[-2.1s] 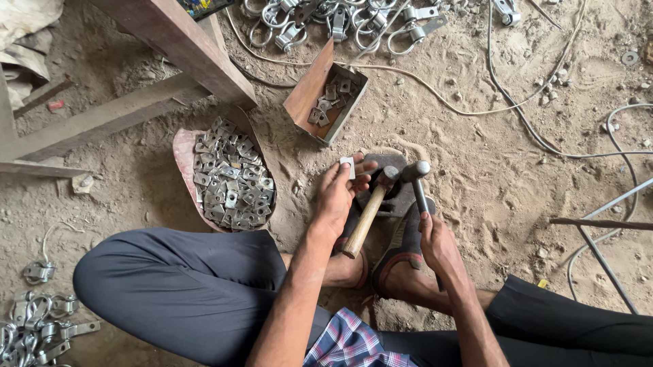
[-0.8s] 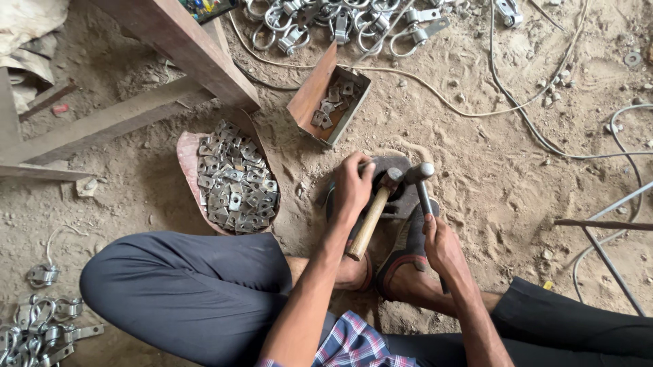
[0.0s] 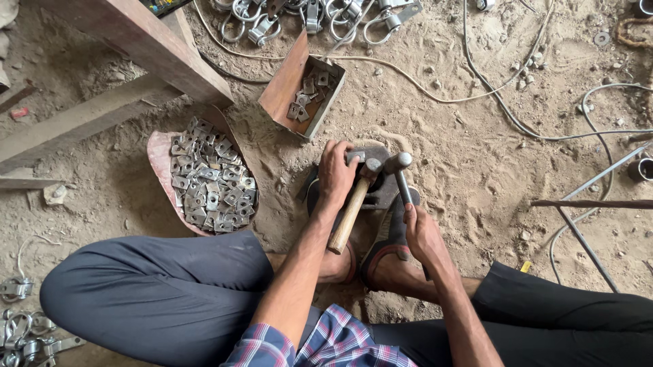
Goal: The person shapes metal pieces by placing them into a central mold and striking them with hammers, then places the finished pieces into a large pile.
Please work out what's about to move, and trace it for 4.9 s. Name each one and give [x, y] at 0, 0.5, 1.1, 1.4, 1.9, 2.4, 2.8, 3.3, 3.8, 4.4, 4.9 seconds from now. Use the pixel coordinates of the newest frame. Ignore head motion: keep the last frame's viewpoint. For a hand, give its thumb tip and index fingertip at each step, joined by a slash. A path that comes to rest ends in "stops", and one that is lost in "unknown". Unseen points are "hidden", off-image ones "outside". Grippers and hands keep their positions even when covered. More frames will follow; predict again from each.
dark metal-handled hammer: [404, 191] [405, 190] [405, 190] [405, 189] [403, 189] [404, 190] [406, 192] [403, 190] [468, 189] [411, 192] [408, 190]
wooden-handled hammer: [353, 206] [353, 206] [353, 206] [355, 205] [359, 200] [342, 188] [349, 192] [352, 191] [356, 188] [356, 191] [344, 209]
left hand: [359, 157]/[350, 149] [361, 162]/[353, 148] [361, 159]/[354, 146] [367, 179]/[349, 184] [377, 208]/[362, 210] [360, 192]/[346, 192] [363, 195]/[345, 191] [363, 193]/[349, 194] [366, 191]/[353, 188] [367, 194]/[349, 189] [350, 219]/[337, 212]
right hand: [412, 208]/[405, 221] [411, 208]/[405, 222] [413, 209]/[406, 221] [413, 205]/[405, 220] [411, 204]/[404, 220] [411, 204]/[404, 220] [412, 204]/[407, 221] [411, 201]/[407, 213] [428, 199]/[417, 208] [418, 208]/[412, 226] [419, 206]/[409, 228]

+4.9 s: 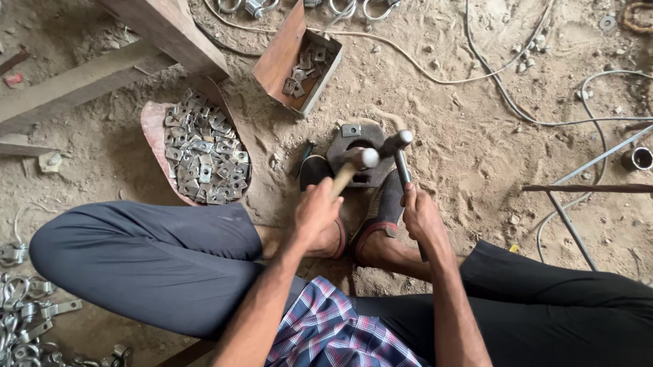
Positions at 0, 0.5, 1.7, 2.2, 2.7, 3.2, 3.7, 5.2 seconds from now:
dark metal-handled hammer: [403, 169] [403, 170] [405, 171] [403, 167] [407, 167] [409, 169] [401, 148] [413, 175]
wooden-handled hammer: [339, 186] [346, 183] [346, 183] [353, 182] [369, 175] [361, 168] [361, 167] [366, 180]
left hand: [345, 195]/[332, 189] [349, 138]/[340, 127] [353, 145]/[348, 135] [371, 185]/[351, 192] [384, 184]/[361, 171] [376, 175]/[352, 162] [375, 173]/[357, 166] [379, 187]/[359, 180]
right hand: [413, 185]/[402, 207] [413, 187]/[403, 208] [412, 186]/[404, 210] [412, 182]/[404, 203] [414, 180]/[406, 203] [416, 181]/[408, 205] [406, 175]/[402, 190] [421, 191]/[403, 208]

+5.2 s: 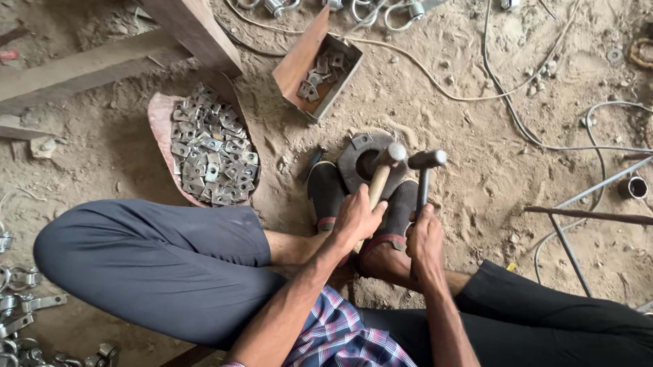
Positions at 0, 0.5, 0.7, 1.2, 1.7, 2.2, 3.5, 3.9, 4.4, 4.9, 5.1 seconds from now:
dark metal-handled hammer: [422, 191] [406, 190] [405, 190] [406, 191] [406, 192] [405, 193] [402, 191] [400, 194] stops
wooden-handled hammer: [375, 193] [363, 197] stops
small metal plate with hole: [361, 141] [363, 143] [354, 139] [353, 129] hidden hidden hidden hidden hidden hidden hidden
small metal plate with hole: hidden hidden hidden hidden hidden hidden [317, 116] [343, 139] [359, 148] [362, 144] [364, 143]
left hand: [387, 200]/[367, 191] [367, 144]/[352, 135] [363, 139]/[353, 137] [361, 129]/[355, 131] [326, 108]/[312, 100] [282, 108]/[281, 108] [324, 114]/[323, 109] [351, 135]/[351, 129] [361, 149]/[361, 146] [361, 151]/[362, 145] [361, 151]/[359, 140]
right hand: [431, 207]/[410, 222] [409, 208]/[402, 224] [409, 207]/[404, 223] [409, 210]/[403, 223] [410, 210]/[404, 225] [411, 210]/[408, 224] [404, 211]/[404, 225] [403, 215]/[402, 224] stops

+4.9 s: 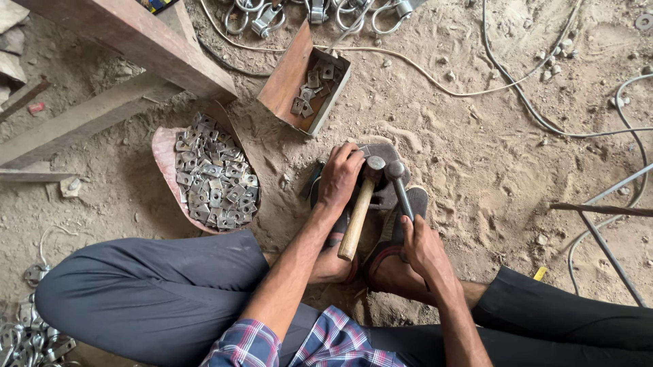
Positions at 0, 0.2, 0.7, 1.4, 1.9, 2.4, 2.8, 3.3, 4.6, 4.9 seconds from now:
dark metal-handled hammer: [404, 201] [404, 201] [405, 202] [404, 203] [404, 201] [405, 200] [405, 198] [407, 199] [431, 168] [453, 162]
wooden-handled hammer: [360, 208] [360, 208] [360, 208] [360, 208] [363, 209] [364, 211] [367, 200] [375, 198] [365, 193] [366, 193]
left hand: [361, 159]/[361, 153] [361, 159]/[358, 149] [360, 160]/[357, 141] [362, 162]/[356, 138] [372, 204]/[356, 206] [381, 204]/[376, 223] [381, 190]/[379, 212] [383, 190]/[389, 210] [368, 183]/[374, 206] [367, 184]/[373, 206]
right hand: [407, 224]/[410, 233] [408, 224]/[411, 233] [408, 224]/[411, 233] [408, 224]/[410, 234] [407, 225]/[409, 231] [407, 217]/[408, 227] [407, 217]/[408, 228] [408, 216]/[408, 230] [430, 199]/[418, 219] [439, 195]/[426, 208]

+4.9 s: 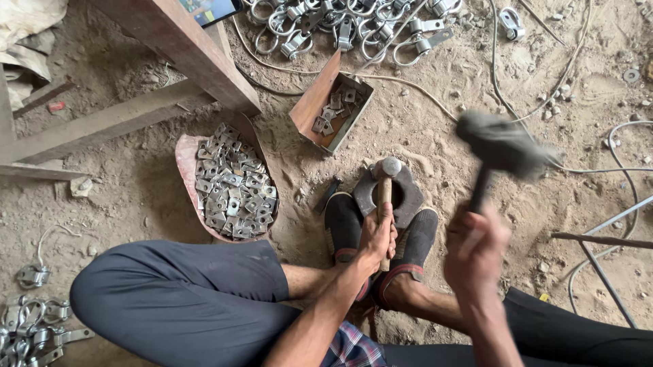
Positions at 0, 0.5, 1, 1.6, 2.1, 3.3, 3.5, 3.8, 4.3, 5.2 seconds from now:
dark metal-handled hammer: [483, 183] [438, 214] [488, 181] [403, 211] [455, 220] [428, 219] [425, 218] stops
wooden-handled hammer: [386, 211] [385, 213] [385, 212] [383, 218] [394, 218] [384, 228] stops
left hand: [385, 202]/[389, 224] [386, 204]/[390, 224] [385, 203]/[390, 224] [386, 203]/[390, 223] [397, 213]/[399, 232] [370, 174]/[353, 160] [368, 175]/[359, 170] [363, 173]/[360, 168] [361, 175]/[364, 170] [373, 184]/[374, 163]
right hand: [472, 213]/[453, 226] [445, 232]/[437, 252] [480, 217]/[463, 231] [415, 230]/[411, 245] [467, 238]/[447, 260] [433, 237]/[421, 257] [430, 237]/[419, 259] stops

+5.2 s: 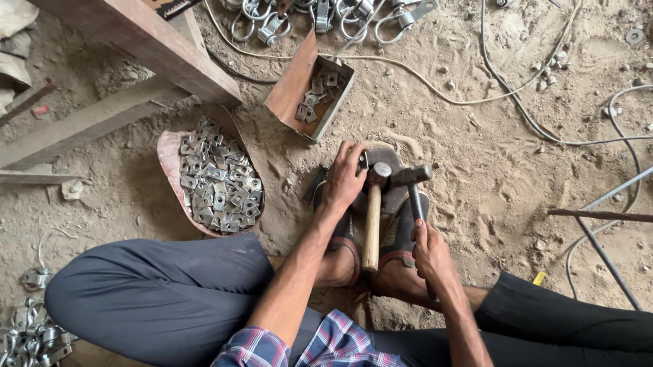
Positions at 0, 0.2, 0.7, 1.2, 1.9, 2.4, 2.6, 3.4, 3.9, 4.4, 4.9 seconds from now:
dark metal-handled hammer: [416, 204] [415, 205] [417, 203] [417, 203] [416, 205] [419, 203] [420, 204] [419, 206] [414, 196] [436, 180] [431, 200]
wooden-handled hammer: [373, 216] [373, 216] [373, 216] [373, 216] [373, 216] [375, 209] [376, 206] [366, 198] stops
left hand: [365, 170]/[366, 148] [368, 163]/[362, 139] [371, 167]/[370, 142] [373, 168]/[369, 132] [388, 229]/[383, 227] [392, 228]/[386, 227] [391, 227]/[386, 223] [383, 215]/[378, 210] [382, 213]/[377, 212] [384, 215]/[381, 210] [385, 216]/[382, 214]
right hand: [421, 222]/[412, 241] [421, 222]/[412, 243] [422, 221]/[414, 242] [423, 220]/[413, 242] [421, 221]/[412, 242] [426, 217]/[415, 238] [426, 217]/[416, 239] [427, 220]/[416, 242] [418, 219]/[417, 228] [420, 202]/[427, 199] [433, 224]/[426, 231]

